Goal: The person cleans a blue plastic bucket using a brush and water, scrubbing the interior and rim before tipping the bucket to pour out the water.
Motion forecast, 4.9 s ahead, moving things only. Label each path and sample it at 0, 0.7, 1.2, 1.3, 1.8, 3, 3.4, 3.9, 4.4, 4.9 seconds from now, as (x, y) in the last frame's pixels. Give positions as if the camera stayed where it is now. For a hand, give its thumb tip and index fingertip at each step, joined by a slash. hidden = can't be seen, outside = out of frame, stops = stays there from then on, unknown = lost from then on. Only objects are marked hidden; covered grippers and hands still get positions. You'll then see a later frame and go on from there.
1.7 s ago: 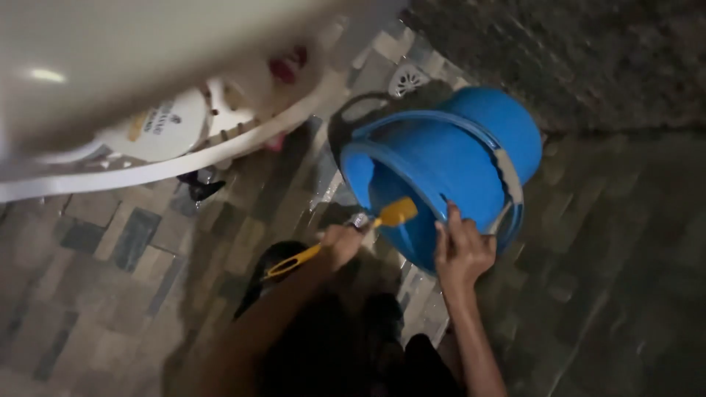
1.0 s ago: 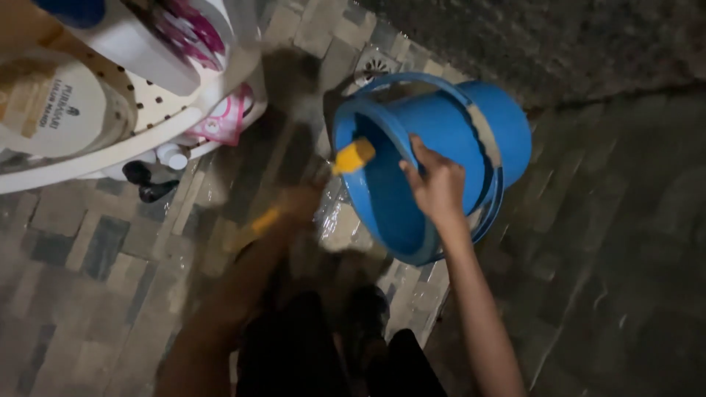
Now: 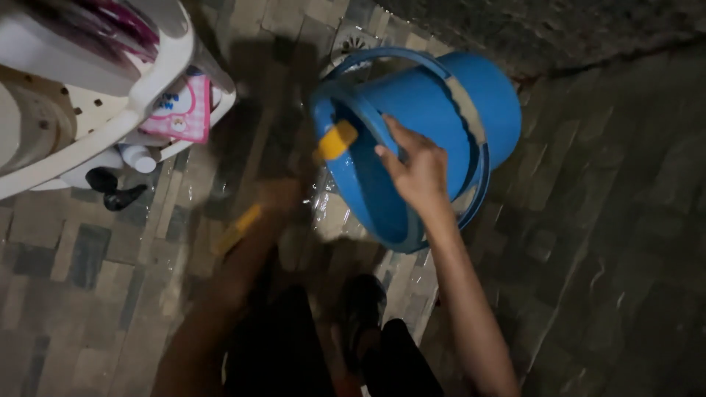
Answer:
blue plastic bucket: (417, 143) (411, 127) (415, 141) (414, 139) (415, 137) (421, 154) (412, 151) stops
yellow long-handled brush: (287, 187) (293, 203) (283, 194) (290, 202) (308, 214) (283, 191) (289, 194) (290, 182) (292, 193) (300, 203)
left hand: (290, 189)/(292, 170) (301, 202)/(304, 187) (300, 203)/(302, 189) (305, 201)/(307, 188) (311, 220)/(313, 208) (297, 196)/(296, 189) (304, 205)/(304, 198) (301, 188)/(300, 183) (306, 194)/(304, 190) (310, 202)/(307, 201)
right hand: (380, 153)/(391, 117) (406, 205)/(421, 182) (396, 181)/(403, 155) (394, 179)/(402, 152) (395, 176)/(405, 146) (433, 224)/(439, 226) (417, 198)/(427, 215) (415, 193)/(426, 216) stops

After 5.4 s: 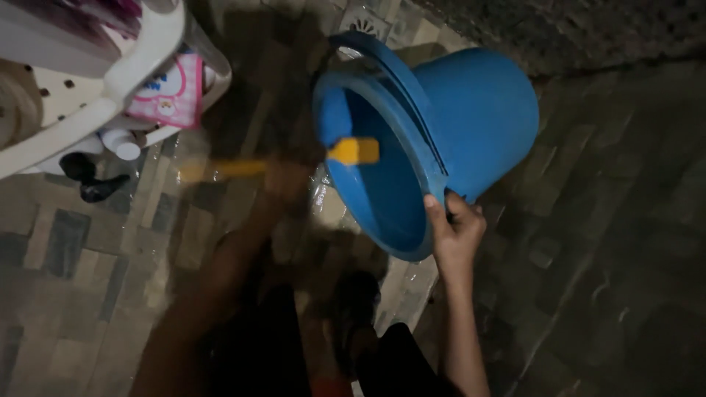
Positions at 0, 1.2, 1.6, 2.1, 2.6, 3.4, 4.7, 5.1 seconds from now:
blue plastic bucket: (425, 144) (433, 133) (429, 134) (426, 126) (421, 128) (423, 128) (407, 126) (403, 129)
yellow long-handled brush: (282, 164) (292, 182) (305, 195) (306, 177) (269, 152) (299, 184) (273, 161) (261, 151)
left hand: (307, 173)/(306, 167) (305, 177)/(317, 160) (320, 194)/(337, 177) (325, 186)/(321, 182) (296, 155)/(292, 149) (315, 173)/(312, 166) (302, 163)/(300, 153) (289, 151)/(288, 140)
right hand: (426, 196)/(433, 215) (411, 201)/(432, 168) (421, 213)/(433, 180) (421, 194)/(428, 155) (412, 192)/(421, 154) (428, 204)/(459, 173) (384, 165)/(392, 140) (385, 155)/(392, 137)

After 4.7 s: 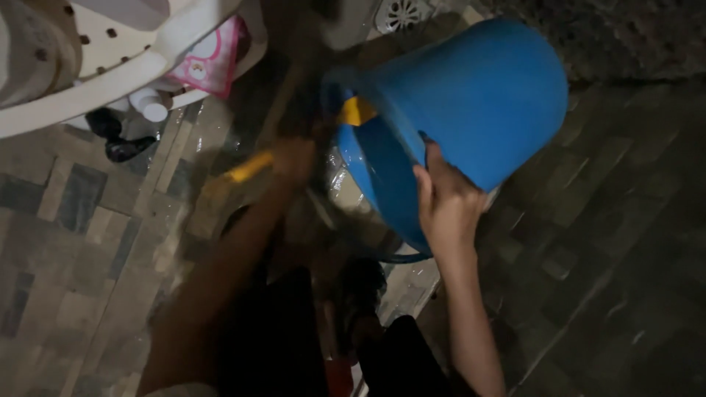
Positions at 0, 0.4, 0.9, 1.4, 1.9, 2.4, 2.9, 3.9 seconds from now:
blue plastic bucket: (446, 127) (441, 129) (437, 131) (441, 127) (436, 124) (433, 122) (437, 123) (492, 154)
yellow long-handled brush: (290, 150) (279, 139) (281, 145) (270, 169) (263, 183) (281, 149) (282, 82) (271, 181)
left hand: (319, 154)/(318, 144) (308, 141)/(307, 130) (304, 146)/(304, 134) (295, 164)/(296, 151) (293, 180)/(295, 168) (328, 147)/(319, 135) (322, 96)/(342, 69) (296, 185)/(332, 136)
right hand: (417, 165)/(429, 140) (419, 155)/(428, 137) (426, 144)/(436, 125) (426, 145)/(439, 124) (427, 145)/(438, 126) (427, 145)/(439, 127) (425, 157)/(439, 136) (588, 261)/(563, 234)

